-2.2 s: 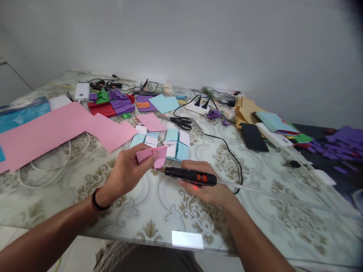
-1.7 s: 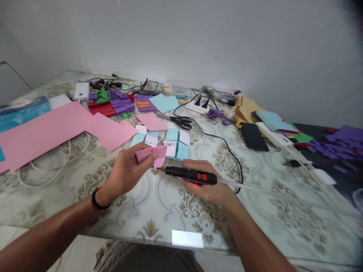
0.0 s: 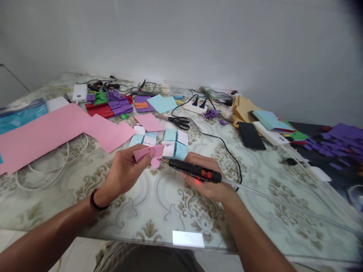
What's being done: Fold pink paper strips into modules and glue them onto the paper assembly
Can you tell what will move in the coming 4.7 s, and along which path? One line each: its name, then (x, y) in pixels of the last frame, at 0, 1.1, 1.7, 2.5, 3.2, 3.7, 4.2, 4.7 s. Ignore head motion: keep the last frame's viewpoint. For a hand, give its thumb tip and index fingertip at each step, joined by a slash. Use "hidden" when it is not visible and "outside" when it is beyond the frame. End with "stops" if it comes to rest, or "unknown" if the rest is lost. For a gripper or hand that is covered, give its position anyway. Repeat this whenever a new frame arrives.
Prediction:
folded pink paper module: (151, 154) (153, 156) (150, 152) (150, 151) (150, 152) (150, 152) (159, 162) (158, 161)
black hot glue gun: (195, 172) (188, 173) (189, 173) (189, 172) (197, 155) (211, 154) (220, 158) (220, 158)
left hand: (152, 153)/(150, 161) (152, 155)/(150, 168) (149, 151)/(146, 163) (148, 150)/(146, 163) (150, 149)/(153, 155) (152, 150)/(156, 155) (159, 159)/(162, 164) (158, 158)/(161, 163)
right hand: (180, 172)/(189, 177) (176, 175)/(186, 181) (178, 174)/(188, 182) (177, 173)/(188, 180) (188, 161)/(196, 163) (217, 162)/(215, 156) (163, 179)/(165, 179) (175, 170)/(174, 177)

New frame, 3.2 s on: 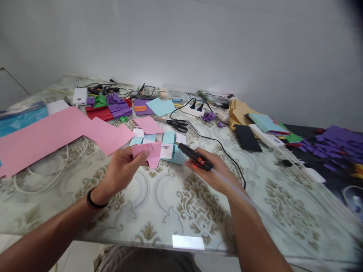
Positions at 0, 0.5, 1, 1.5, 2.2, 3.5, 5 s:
folded pink paper module: (149, 154) (149, 154) (157, 164) (157, 163) (155, 161) (161, 169) (160, 176)
black hot glue gun: (195, 157) (209, 156) (216, 160) stops
left hand: (148, 151)/(151, 157) (151, 152)/(154, 157) (158, 161)/(161, 166) (157, 160)/(159, 165) (155, 158)/(158, 161) (160, 168)/(154, 180) (164, 173)/(157, 183)
right hand: (186, 163)/(194, 165) (215, 164)/(212, 158) (162, 181)/(163, 181) (173, 171)/(172, 179) (166, 173)/(168, 176) (168, 172)/(177, 179) (166, 172)/(171, 182)

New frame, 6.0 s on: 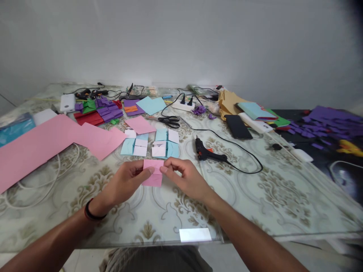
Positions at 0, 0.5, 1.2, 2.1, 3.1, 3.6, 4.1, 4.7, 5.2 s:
folded pink paper module: (153, 172) (154, 176) (157, 176) (156, 178) (155, 178) (154, 178) (153, 180) (151, 180) (149, 178)
left hand: (155, 169)/(156, 176) (155, 172)/(151, 178) (152, 169)/(147, 177) (153, 171)/(141, 183) (156, 177)/(150, 186) (156, 176)/(150, 184) (157, 178)/(150, 187) (152, 176)/(144, 185) (153, 170)/(147, 179)
right hand: (161, 167)/(166, 176) (159, 172)/(169, 178) (160, 171)/(171, 178) (155, 177)/(169, 183) (158, 172)/(167, 179) (156, 176)/(170, 183) (159, 172)/(171, 182) (159, 173)/(163, 178) (161, 167)/(163, 173)

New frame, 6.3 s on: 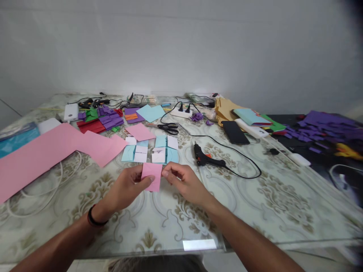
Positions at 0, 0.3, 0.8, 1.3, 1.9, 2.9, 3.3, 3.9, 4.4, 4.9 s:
left hand: (154, 175)/(155, 180) (152, 171)/(153, 177) (151, 170)/(152, 176) (152, 172)/(154, 177) (155, 174)/(159, 174) (152, 167)/(147, 183) (154, 169)/(157, 171) (150, 167)/(154, 156) (148, 167)/(156, 163) (147, 167)/(155, 163)
right hand: (161, 171)/(166, 180) (160, 173)/(161, 176) (163, 169)/(167, 176) (162, 171)/(166, 174) (162, 173)/(165, 179) (161, 174)/(161, 171) (158, 180)/(157, 169) (158, 180)/(152, 174) (160, 184)/(157, 182) (161, 184)/(157, 184)

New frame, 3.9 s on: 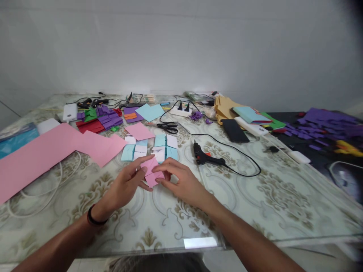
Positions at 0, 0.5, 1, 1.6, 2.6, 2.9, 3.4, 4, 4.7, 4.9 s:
folded pink paper module: (152, 172) (152, 176) (151, 175) (150, 173) (149, 177) (149, 177) (149, 179) (151, 178) (152, 176) (154, 175)
left hand: (149, 166)/(153, 156) (148, 167)/(156, 162) (147, 166)/(154, 163) (148, 171)/(153, 161) (144, 174)/(153, 162) (141, 172)/(151, 165) (142, 170)/(147, 168) (145, 171)/(147, 172) (143, 176)/(154, 182) (141, 177)/(154, 185)
right hand: (157, 180)/(151, 173) (159, 183)/(156, 182) (160, 184)/(157, 183) (159, 183)/(155, 186) (160, 186)/(156, 186) (160, 185)/(156, 185) (161, 185)/(156, 185) (151, 186)/(149, 176) (158, 180)/(150, 171) (160, 180)/(150, 170)

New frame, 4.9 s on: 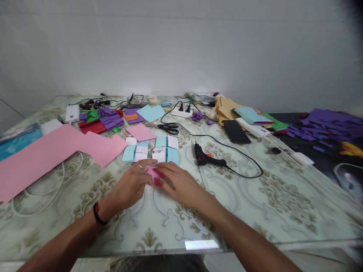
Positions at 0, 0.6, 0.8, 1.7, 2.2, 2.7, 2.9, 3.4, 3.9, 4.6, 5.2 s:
folded pink paper module: (154, 176) (156, 173) (157, 171) (158, 169) (157, 170) (157, 171) (158, 172) (156, 178) (158, 185) (169, 203) (185, 193)
left hand: (142, 177)/(155, 186) (153, 180)/(153, 184) (152, 178)/(154, 181) (149, 178)/(153, 159) (152, 177)/(155, 162) (153, 177)/(157, 167) (152, 175)/(157, 166) (153, 177)/(158, 170) (153, 181)/(158, 175) (148, 166)/(151, 151) (157, 167)/(161, 155)
right hand: (161, 180)/(151, 170) (156, 185)/(153, 168) (158, 180)/(155, 164) (164, 176)/(161, 154) (161, 180)/(162, 165) (162, 177)/(157, 169) (161, 176)/(159, 169) (159, 178)/(158, 174) (157, 181)/(164, 189) (172, 196)/(163, 195) (189, 192)/(177, 183)

